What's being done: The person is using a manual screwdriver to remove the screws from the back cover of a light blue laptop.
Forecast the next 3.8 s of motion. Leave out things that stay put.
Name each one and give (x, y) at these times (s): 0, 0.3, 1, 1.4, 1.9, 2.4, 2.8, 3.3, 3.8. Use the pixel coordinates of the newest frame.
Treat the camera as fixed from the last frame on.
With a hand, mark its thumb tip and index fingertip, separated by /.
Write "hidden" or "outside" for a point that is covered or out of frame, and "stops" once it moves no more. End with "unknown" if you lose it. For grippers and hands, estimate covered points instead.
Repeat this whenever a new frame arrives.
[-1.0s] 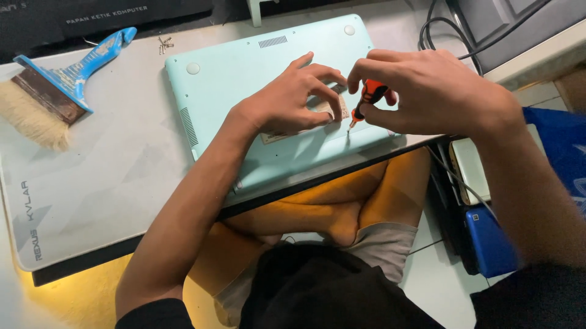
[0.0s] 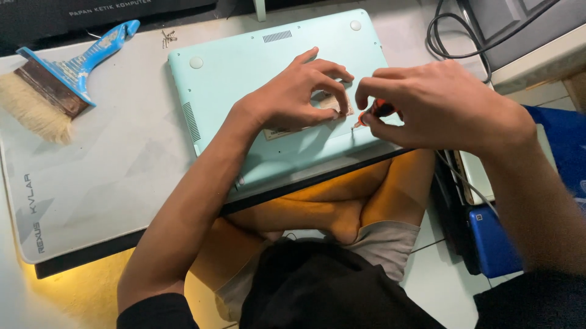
orange and black screwdriver: (376, 110) (369, 104) (366, 98) (376, 97) (390, 87) (392, 32) (317, 29) (332, 32) (354, 12)
small metal screw: (353, 129) (353, 129) (351, 130) (353, 129) (352, 122) (328, 55) hidden hidden hidden
left hand: (336, 114)/(344, 120) (337, 114)/(344, 120) (336, 113)/(342, 117) (337, 113)/(345, 117) (335, 113)/(345, 119) (333, 64)/(332, 64) (169, 34)/(155, 42) (147, 27)/(143, 45) (166, 45)/(167, 50)
right hand: (368, 121)/(372, 109) (360, 111)/(366, 96) (349, 120)/(370, 90) (359, 118)/(372, 88) (379, 101)/(388, 79) (375, 30)/(395, 16) (312, 12)/(324, 14) (328, 17)/(341, 21) outside

